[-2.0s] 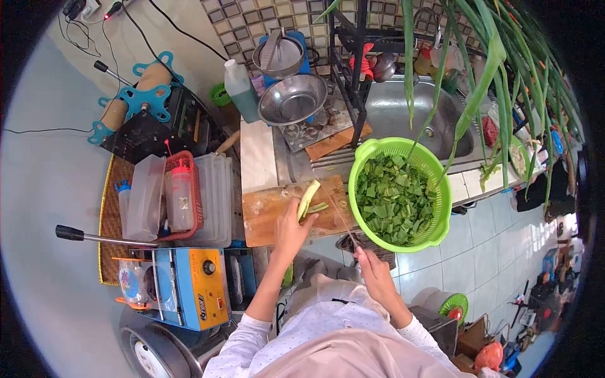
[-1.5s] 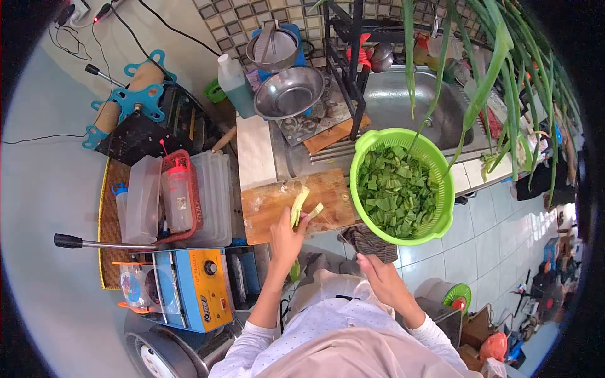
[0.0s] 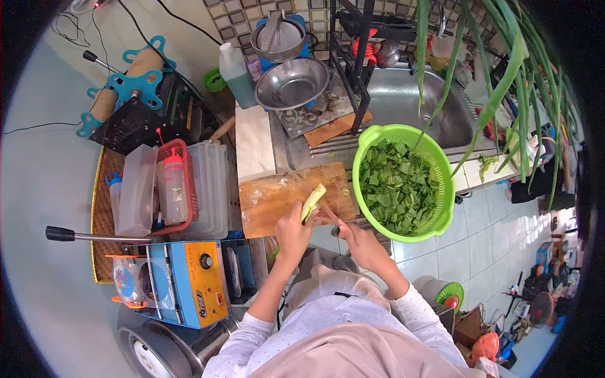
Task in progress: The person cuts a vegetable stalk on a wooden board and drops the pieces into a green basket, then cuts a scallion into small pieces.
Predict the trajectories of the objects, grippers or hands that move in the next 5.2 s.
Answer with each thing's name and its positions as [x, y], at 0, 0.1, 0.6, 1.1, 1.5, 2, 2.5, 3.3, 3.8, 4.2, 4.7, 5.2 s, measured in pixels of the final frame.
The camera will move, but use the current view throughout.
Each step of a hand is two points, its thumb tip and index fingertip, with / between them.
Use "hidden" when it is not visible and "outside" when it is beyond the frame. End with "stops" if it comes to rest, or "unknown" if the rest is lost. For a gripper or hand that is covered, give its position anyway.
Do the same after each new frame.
pink kitchen knife: [331, 215] [331, 216] [336, 223] [335, 228] [325, 221] [328, 222] [330, 216] [323, 224] [316, 215] [316, 216] [341, 208] [337, 226]
left hand: [315, 211]/[302, 208] [317, 211]/[301, 213] [316, 212]/[298, 218] [312, 213]/[298, 218] [312, 215]/[299, 219] [312, 215]/[299, 216] [307, 222]/[301, 219] [306, 218]/[297, 217] [304, 221]/[299, 220] [304, 218]/[297, 219] [309, 211]/[298, 216] [310, 214]/[301, 208]
right hand: [343, 227]/[343, 236] [346, 230]/[346, 238] [356, 242]/[353, 245] [353, 248]/[356, 250] [341, 240]/[345, 241] [341, 240]/[347, 243] [344, 234]/[344, 236] [338, 245]/[347, 248] [331, 234]/[338, 239] [331, 236]/[334, 234] [358, 236]/[350, 250] [358, 238]/[345, 258]

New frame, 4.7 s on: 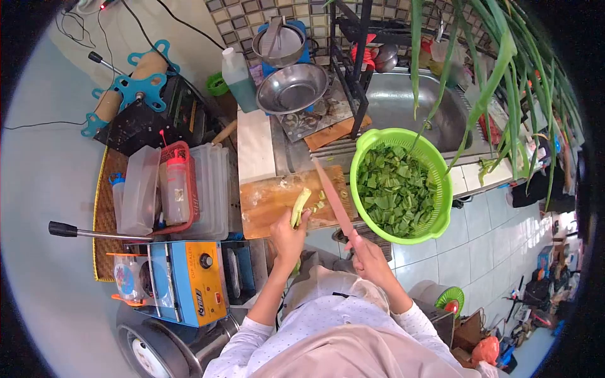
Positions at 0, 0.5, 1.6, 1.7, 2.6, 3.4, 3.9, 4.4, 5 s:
pink kitchen knife: [338, 210] [335, 227] [349, 222] [366, 219] [362, 213] [338, 234] [335, 233] [335, 234] [346, 227]
scallion with a white base: [298, 209] [306, 211] [325, 196] [348, 192] [317, 205] [301, 214] [300, 221] [303, 216] [305, 218]
short green vegetable stalk: [319, 204] hidden [343, 196] [363, 193] hidden hidden hidden hidden hidden
left hand: [308, 212]/[297, 218] [309, 216]/[300, 210] [330, 200]/[323, 193] [352, 199]/[346, 181] [309, 209]/[309, 205] [299, 217]/[295, 216] [308, 222]/[302, 214] [304, 222]/[300, 210] [315, 219]/[307, 209]
right hand: [355, 237]/[348, 251] [356, 239]/[342, 260] [375, 244]/[353, 263] [389, 243]/[365, 259] [383, 253]/[373, 256] [356, 258]/[352, 256] [356, 259]/[354, 257] [354, 259]/[350, 254] [362, 255]/[356, 252]

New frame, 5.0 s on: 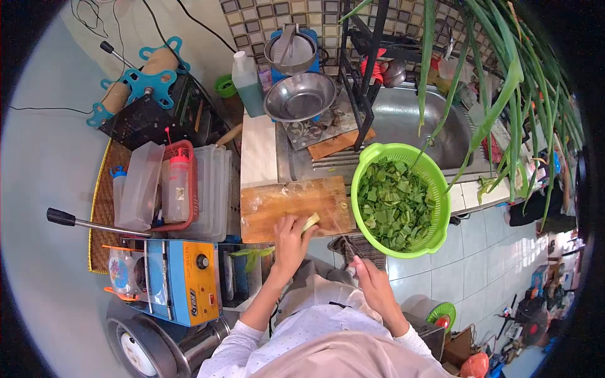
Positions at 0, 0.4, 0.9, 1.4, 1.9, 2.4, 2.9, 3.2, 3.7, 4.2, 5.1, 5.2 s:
pink kitchen knife: [344, 238] [343, 224] [352, 228] [338, 236] [330, 241] [326, 245] [324, 240] [320, 230] [308, 213] [322, 229] [313, 215] [317, 221]
scallion with a white base: [304, 227] [310, 248] [296, 284] [292, 225] [287, 236] [284, 241] stops
left hand: [314, 228]/[306, 218] [313, 253]/[312, 239] [297, 290]/[302, 277] [304, 228]/[299, 212] [310, 226]/[305, 219] stops
right hand: [358, 266]/[352, 262] [362, 264]/[357, 263] [366, 261]/[361, 259] [359, 263]/[354, 259] [351, 269]/[346, 267] [342, 272]/[343, 272] [335, 267]/[336, 264] [333, 259]/[333, 258] [320, 232]/[318, 231] [339, 252]/[336, 262] [326, 238]/[325, 237] [331, 244]/[330, 243]

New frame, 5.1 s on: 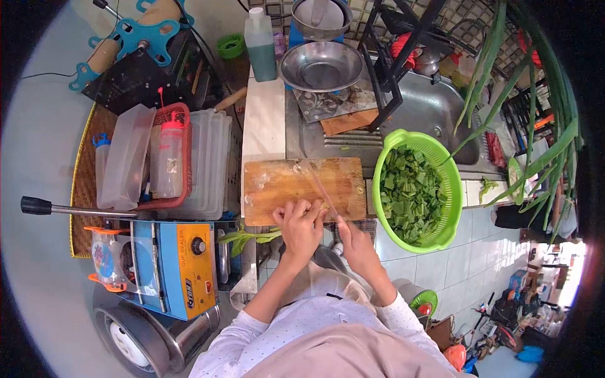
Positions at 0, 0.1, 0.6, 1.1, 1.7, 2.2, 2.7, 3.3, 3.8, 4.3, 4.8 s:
pink kitchen knife: [328, 199] [331, 206] [327, 199] [322, 195] [343, 222] [334, 221] [329, 206] [324, 203] [327, 208] [337, 216] [336, 223]
right hand: [342, 227]/[338, 224] [348, 234]/[343, 231] [342, 225]/[338, 223] [338, 220]/[334, 216] [361, 246]/[356, 245] [352, 247]/[348, 244] [348, 232]/[343, 234] [343, 232]/[341, 228] [347, 236]/[346, 238] [360, 241]/[358, 248] [358, 253]/[353, 256]

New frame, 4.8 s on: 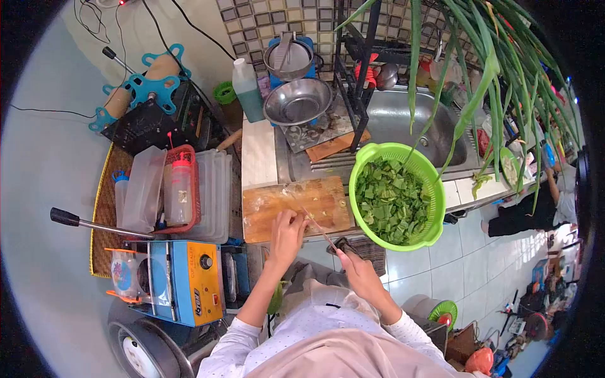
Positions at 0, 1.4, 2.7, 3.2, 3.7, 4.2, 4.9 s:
pink kitchen knife: [321, 232] [326, 238] [330, 229] [322, 238] [308, 223] [298, 211] [311, 221]
right hand: [343, 256]/[342, 261] [342, 259]/[345, 265] [349, 249]/[349, 254] [341, 258]/[340, 261] [322, 243]/[328, 245] [317, 233]/[319, 237] [332, 242]/[332, 241]

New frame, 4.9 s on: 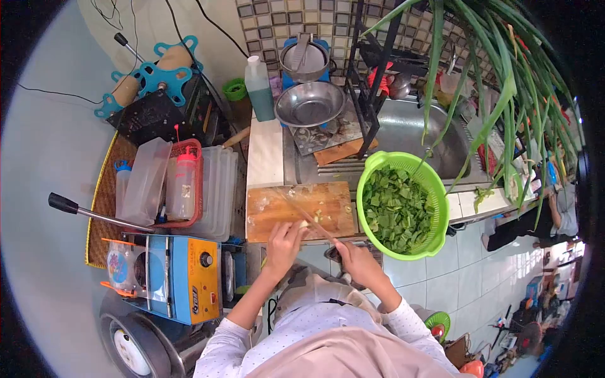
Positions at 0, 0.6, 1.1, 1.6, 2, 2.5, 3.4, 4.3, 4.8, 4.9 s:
pink kitchen knife: [317, 225] [325, 229] [326, 241] [309, 227] [302, 216] [312, 224] [321, 221] [307, 224] [314, 228] [318, 233]
right hand: [336, 247]/[336, 246] [349, 252]/[345, 257] [343, 260]/[345, 265] [327, 251]/[334, 254] [323, 242]/[324, 243] [332, 243]/[334, 248] [344, 245]/[343, 251] [329, 249]/[334, 252] [332, 248]/[336, 253] [334, 249]/[339, 257]

